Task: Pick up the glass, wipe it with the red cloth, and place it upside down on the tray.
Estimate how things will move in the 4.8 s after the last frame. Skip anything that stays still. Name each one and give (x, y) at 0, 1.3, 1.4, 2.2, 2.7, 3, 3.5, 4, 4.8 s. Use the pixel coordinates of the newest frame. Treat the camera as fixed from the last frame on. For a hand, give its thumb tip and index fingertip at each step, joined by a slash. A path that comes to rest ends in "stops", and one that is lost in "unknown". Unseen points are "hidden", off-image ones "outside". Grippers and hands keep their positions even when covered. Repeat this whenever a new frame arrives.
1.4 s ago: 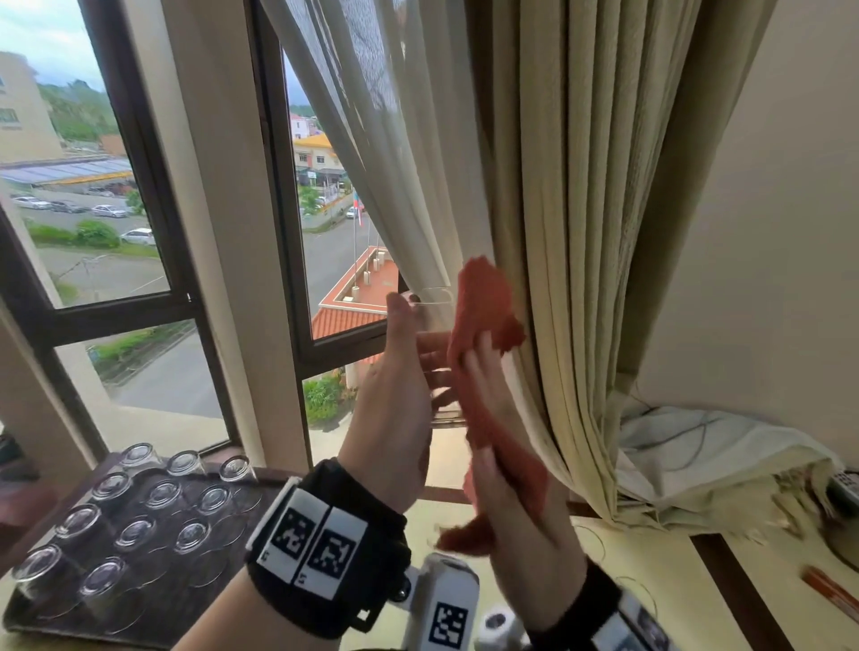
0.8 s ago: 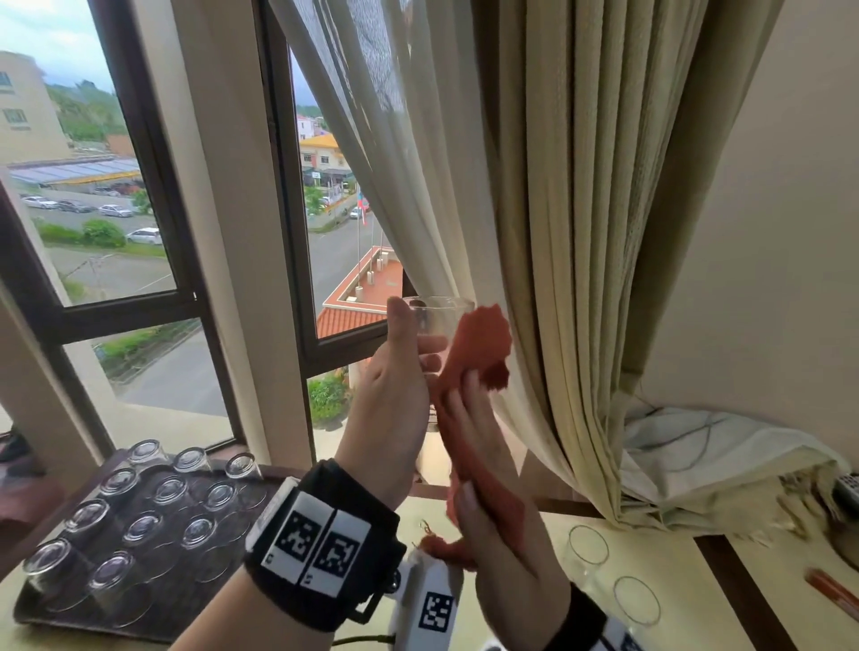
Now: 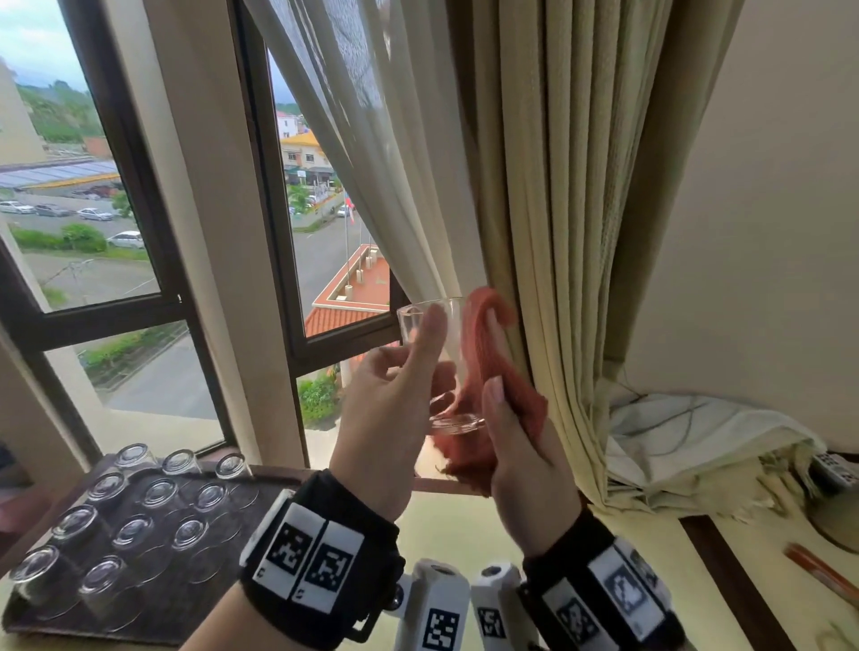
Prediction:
clear drinking glass: (443, 366) (419, 354) (414, 348) (442, 382) (433, 381) (416, 353) (440, 378) (444, 377) (405, 356)
red cloth: (491, 383) (462, 391) (454, 436) (472, 422) (464, 424) (460, 418) (490, 383) (492, 380) (448, 453)
left hand: (439, 312)/(443, 345) (379, 290)/(450, 337) (406, 286)/(431, 321) (401, 322)/(464, 356) (393, 324)/(451, 361) (416, 299)/(399, 327) (398, 331)/(468, 356) (397, 323)/(467, 360) (416, 306)/(410, 342)
right hand: (489, 376)/(462, 345) (452, 430)/(448, 355) (446, 462)/(440, 391) (486, 392)/(446, 386) (471, 407)/(443, 376) (448, 450)/(447, 376) (471, 403)/(474, 330) (478, 385)/(469, 320) (447, 460)/(437, 393)

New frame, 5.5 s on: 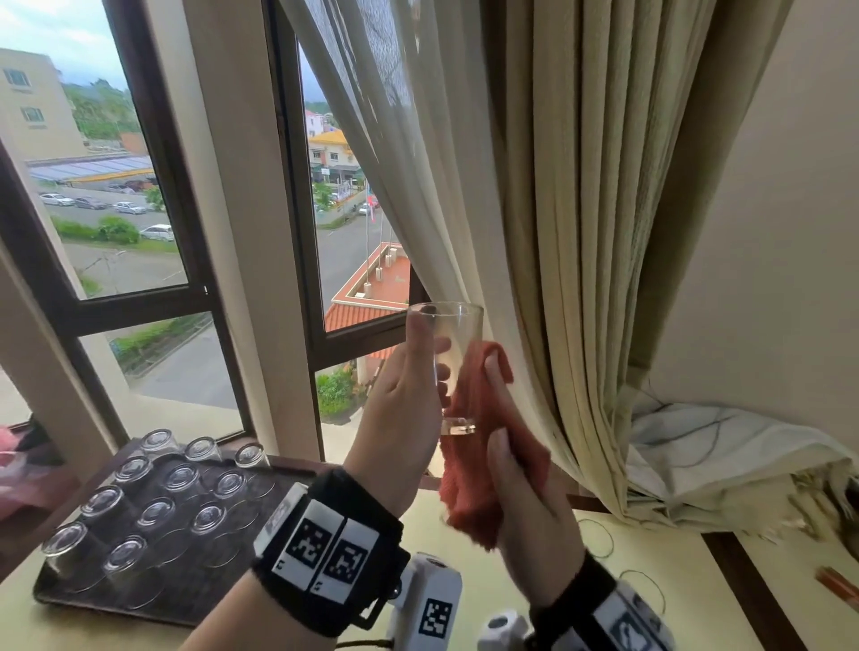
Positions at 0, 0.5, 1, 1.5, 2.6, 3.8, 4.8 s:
clear drinking glass: (448, 369) (441, 364) (430, 352) (439, 356) (454, 355) (461, 372) (495, 387)
red cloth: (483, 443) (475, 460) (475, 450) (488, 408) (513, 381) (510, 401) (542, 421)
left hand: (413, 308)/(463, 334) (400, 310)/(454, 335) (442, 297)/(446, 336) (396, 315)/(467, 349) (468, 296)/(469, 338) (449, 315)/(495, 353) (528, 426)/(488, 344)
right hand: (490, 418)/(473, 382) (483, 468)/(446, 413) (472, 475)/(463, 395) (465, 436)/(449, 368) (490, 402)/(476, 343) (496, 428)/(492, 357) (574, 358)/(510, 356)

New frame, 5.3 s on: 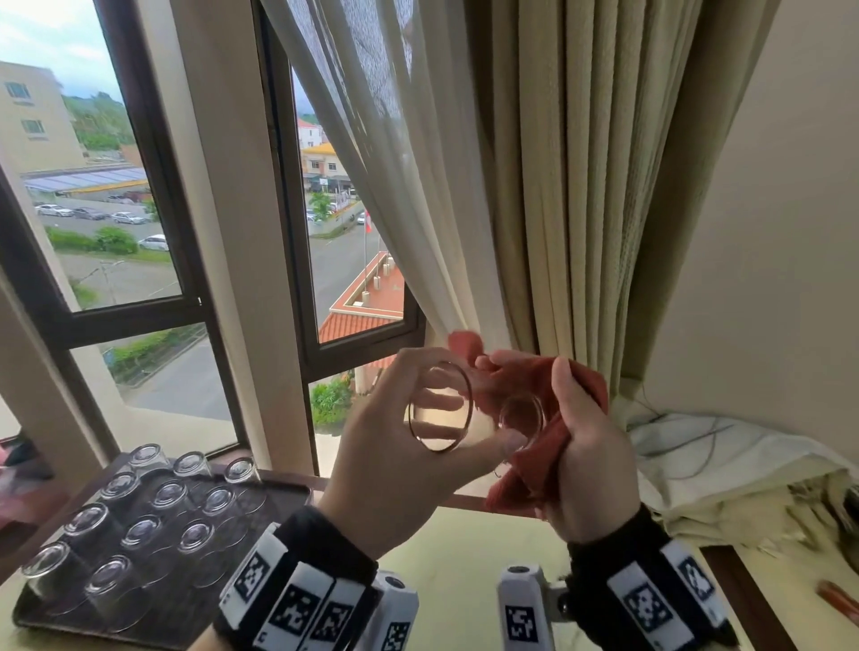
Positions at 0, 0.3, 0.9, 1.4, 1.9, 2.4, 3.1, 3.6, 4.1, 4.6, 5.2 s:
clear drinking glass: (476, 409) (467, 390) (466, 385) (477, 386) (484, 419) (428, 373) (466, 380) (465, 384) (461, 366) (449, 372) (455, 398)
red cloth: (534, 423) (517, 450) (513, 450) (524, 449) (543, 414) (508, 398) (483, 423) (466, 410) (464, 385) (482, 415) (472, 420)
left hand: (517, 444)/(465, 368) (500, 409)/(437, 350) (497, 400)/(434, 351) (499, 390)/(437, 358) (528, 449)/(483, 415) (442, 351)/(460, 383) (476, 392)/(467, 374) (479, 399)/(472, 386) (484, 374)/(465, 366) (469, 403)/(467, 368) (446, 374)/(454, 379)
right hand: (566, 366)/(505, 367) (561, 388)/(506, 378) (561, 392)/(501, 387) (556, 377)/(496, 381) (533, 390)/(534, 378) (501, 434)/(491, 381) (449, 493)/(432, 438) (445, 467)/(434, 438) (455, 448)/(436, 423) (500, 389)/(466, 381) (455, 457)/(433, 423)

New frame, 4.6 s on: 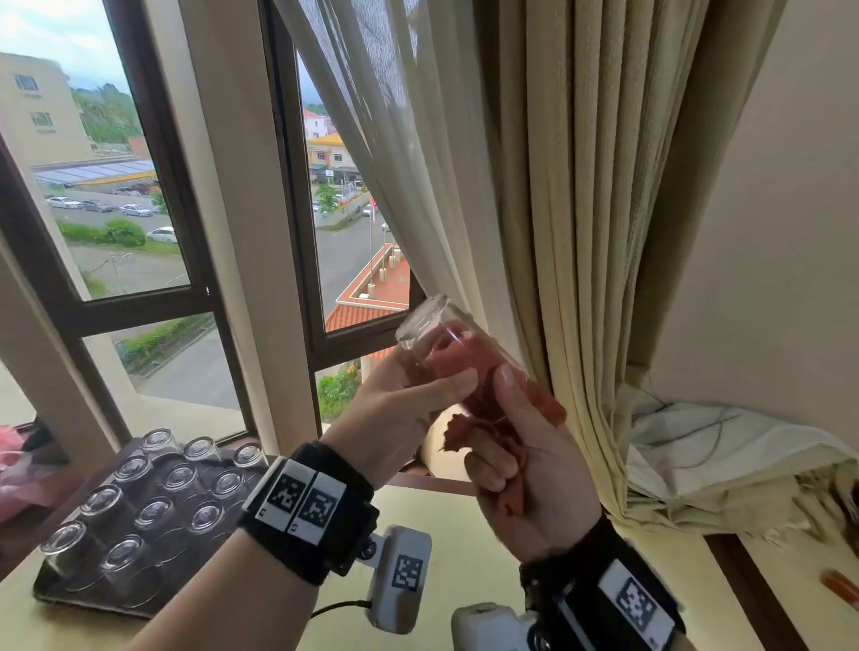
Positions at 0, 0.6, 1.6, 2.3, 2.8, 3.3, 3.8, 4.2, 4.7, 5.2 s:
clear drinking glass: (454, 354) (459, 380) (460, 383) (437, 385) (436, 420) (395, 441) (284, 615) (188, 593) (167, 569) (177, 575)
red cloth: (486, 396) (476, 402) (484, 415) (465, 418) (440, 442) (465, 488) (426, 570) (331, 613) (296, 581) (300, 597)
left hand: (473, 384)/(472, 351) (451, 355)/(458, 362) (452, 344)/(450, 307) (428, 350)/(431, 313) (426, 383)/(431, 361) (395, 423)/(368, 369) (322, 615)/(280, 547) (227, 588)/(190, 549) (197, 579)/(176, 542) (204, 586)/(183, 552)
right hand: (505, 370)/(470, 362) (459, 438)/(438, 405) (455, 474)/(434, 418) (440, 476)/(406, 407) (410, 483)/(398, 477) (431, 504)/(429, 483) (426, 560)/(410, 548) (318, 607)/(315, 618) (294, 571)/(287, 574) (300, 591)/(290, 590)

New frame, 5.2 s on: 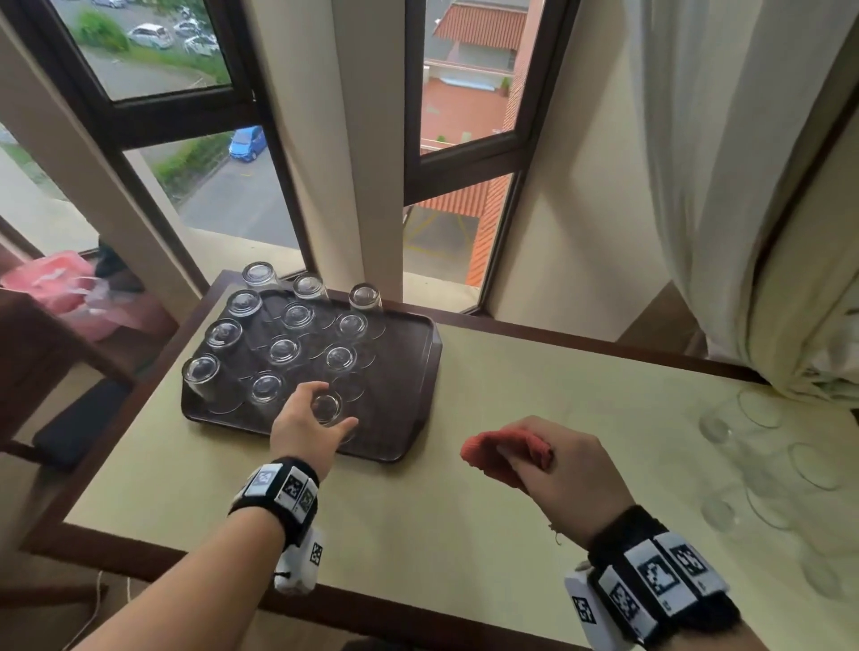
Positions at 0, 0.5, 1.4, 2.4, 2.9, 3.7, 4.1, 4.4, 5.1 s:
clear drinking glass: (331, 412) (371, 413) stops
red cloth: (503, 454) (595, 462) outside outside outside outside outside outside outside
clear drinking glass: (745, 510) (745, 510) (761, 510) outside outside outside outside outside outside
left hand: (355, 423)/(328, 391) (382, 410)/(335, 383) (780, 534)/(739, 478) outside outside outside unknown
right hand: (501, 448)/(491, 446) (599, 456)/(591, 447) outside outside outside outside outside outside outside

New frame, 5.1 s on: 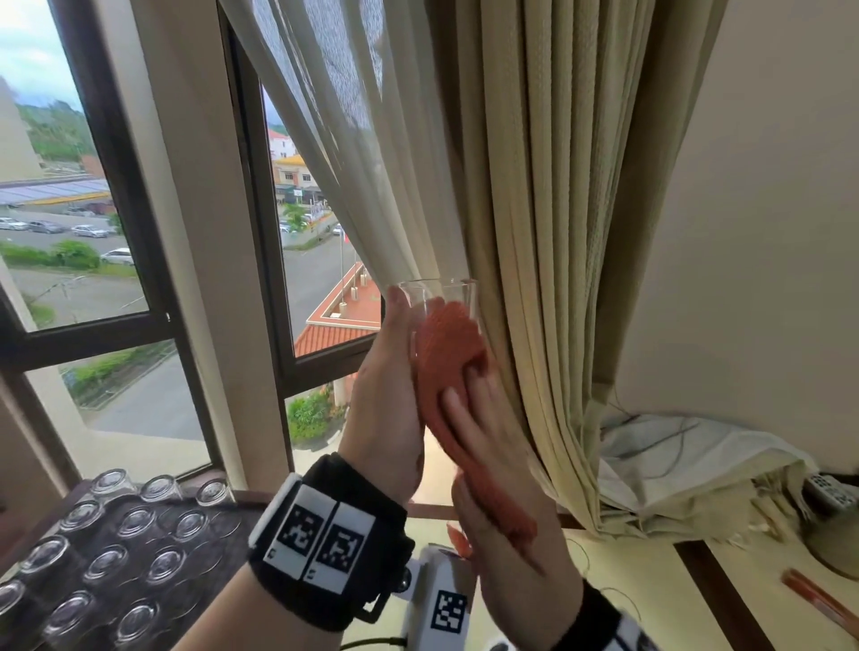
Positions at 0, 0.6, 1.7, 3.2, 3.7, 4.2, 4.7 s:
red cloth: (456, 403) (479, 447) (475, 445) (482, 381) (503, 388) (492, 417) (486, 442)
clear drinking glass: (442, 346) (444, 356) (431, 347) (441, 374) (459, 377) (454, 387) (450, 374)
left hand: (400, 287)/(466, 316) (450, 292)/(457, 334) (465, 292)/(433, 317) (405, 305)/(470, 339) (437, 314)/(469, 347) (416, 323)/(479, 356) (397, 306)/(466, 337)
right hand: (453, 436)/(440, 381) (467, 481)/(470, 401) (463, 472)/(462, 400) (477, 409)/(470, 348) (492, 385)/(479, 345) (490, 400)/(479, 355) (482, 432)/(476, 375)

